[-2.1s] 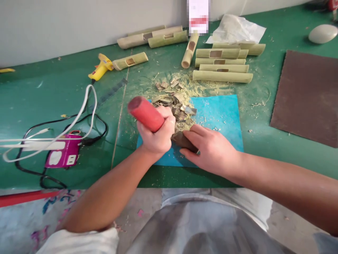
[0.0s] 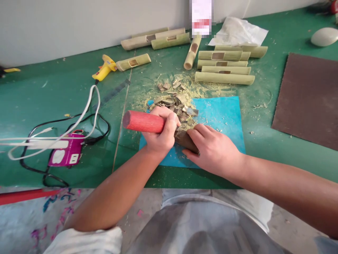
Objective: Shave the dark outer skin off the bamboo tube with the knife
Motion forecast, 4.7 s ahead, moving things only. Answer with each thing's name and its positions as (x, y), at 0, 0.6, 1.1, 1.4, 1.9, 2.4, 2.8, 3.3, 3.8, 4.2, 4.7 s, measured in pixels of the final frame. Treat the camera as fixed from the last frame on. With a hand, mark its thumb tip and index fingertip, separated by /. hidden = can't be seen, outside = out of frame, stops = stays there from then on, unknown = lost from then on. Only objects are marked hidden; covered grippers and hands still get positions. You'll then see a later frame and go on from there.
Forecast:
red-handled carving knife: (151, 123) (147, 116) (151, 121) (151, 121) (153, 119) (151, 116) (150, 122) (146, 121) (149, 117) (149, 123) (143, 120)
left hand: (174, 114)/(176, 124) (170, 110)/(168, 126) (176, 111)/(176, 122) (175, 112)/(176, 123) (175, 111)/(170, 129) (168, 108)/(175, 119) (171, 111)/(171, 117) (169, 112)/(168, 125) (167, 107)/(169, 119) (164, 115)/(170, 123) (154, 107)/(160, 124)

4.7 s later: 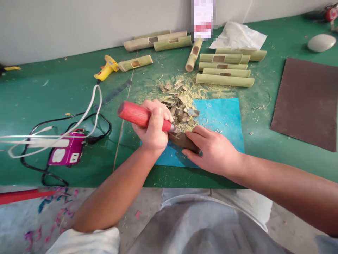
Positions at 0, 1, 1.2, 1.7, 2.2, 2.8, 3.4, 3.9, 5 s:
red-handled carving knife: (147, 119) (157, 128) (151, 119) (152, 118) (152, 120) (151, 123) (146, 120) (144, 112) (161, 134)
dark-skinned bamboo tube: (181, 139) (183, 140) (182, 140) (181, 140) (181, 142) (181, 141) (180, 141) (184, 139) (191, 143)
left hand: (158, 106)/(163, 123) (180, 116)/(172, 128) (173, 112)/(168, 128) (172, 107)/(171, 120) unknown
right hand: (186, 149)/(188, 143) (185, 151)/(186, 143) (186, 150)/(187, 142) (187, 150)/(188, 142) (185, 151)/(187, 145) (185, 152)/(187, 144) (186, 151)/(187, 144) (203, 137)/(193, 132) (197, 146)/(192, 136)

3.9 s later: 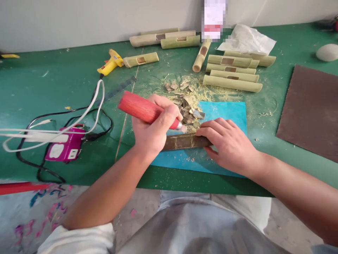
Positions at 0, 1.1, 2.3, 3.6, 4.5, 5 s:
red-handled carving knife: (152, 114) (167, 137) (165, 151) (163, 152) (163, 150) (159, 153)
dark-skinned bamboo tube: (187, 142) (194, 146) stops
left hand: (177, 105)/(176, 117) (201, 150)/(194, 144) (188, 155)/(192, 149) (190, 152)/(194, 148) (194, 156)/(193, 146) (188, 147)/(190, 147)
right hand: (207, 141)/(197, 135) (200, 149)/(196, 139) (202, 148)/(194, 137) (197, 148)/(196, 141) stops

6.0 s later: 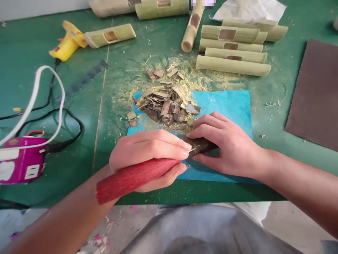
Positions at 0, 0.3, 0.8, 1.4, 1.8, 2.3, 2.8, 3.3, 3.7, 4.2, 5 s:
red-handled carving knife: (145, 173) (131, 188) (128, 179) (132, 185) (105, 189) (117, 188) (130, 179) (111, 185) (141, 176) (142, 185) (140, 178)
dark-skinned bamboo tube: (190, 147) (188, 148) (188, 148) (189, 148) (184, 149) (184, 149) (185, 149) (183, 149) (187, 149) stops
left hand: (186, 162)/(188, 161) (176, 162)/(181, 168) (175, 169)/(179, 171) (178, 162)/(185, 170) (160, 168)/(164, 169) (169, 161)/(175, 172) (180, 168)/(179, 165) (165, 162)/(170, 171) (188, 177)/(183, 164) (181, 167)/(185, 171) (189, 175)/(185, 166)

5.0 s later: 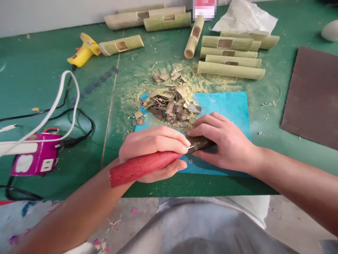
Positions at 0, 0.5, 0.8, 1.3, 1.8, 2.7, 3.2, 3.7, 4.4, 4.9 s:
red-handled carving knife: (149, 164) (154, 166) (132, 166) (151, 164) (127, 170) (139, 170) (138, 167) (151, 161) (150, 160) (121, 169)
left hand: (191, 163)/(188, 155) (189, 156)/(192, 161) (178, 152)/(178, 158) (186, 159)/(189, 156) (168, 154)/(172, 158) (182, 172)/(182, 159) (187, 159)/(180, 157) (188, 167)/(190, 153) (188, 154)/(188, 152) (161, 152)/(165, 155)

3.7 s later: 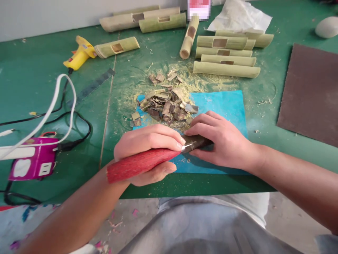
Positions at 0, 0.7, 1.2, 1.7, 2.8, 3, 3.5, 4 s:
red-handled carving knife: (147, 162) (147, 161) (117, 171) (115, 170) (113, 166) (114, 166) (117, 174) (123, 173)
left hand: (184, 166)/(185, 152) (184, 154)/(184, 152) (157, 153)/(161, 155) (156, 154)/(159, 156) (152, 155)/(160, 152) (152, 155)/(161, 152) (157, 162)/(164, 158) (166, 155)/(172, 159)

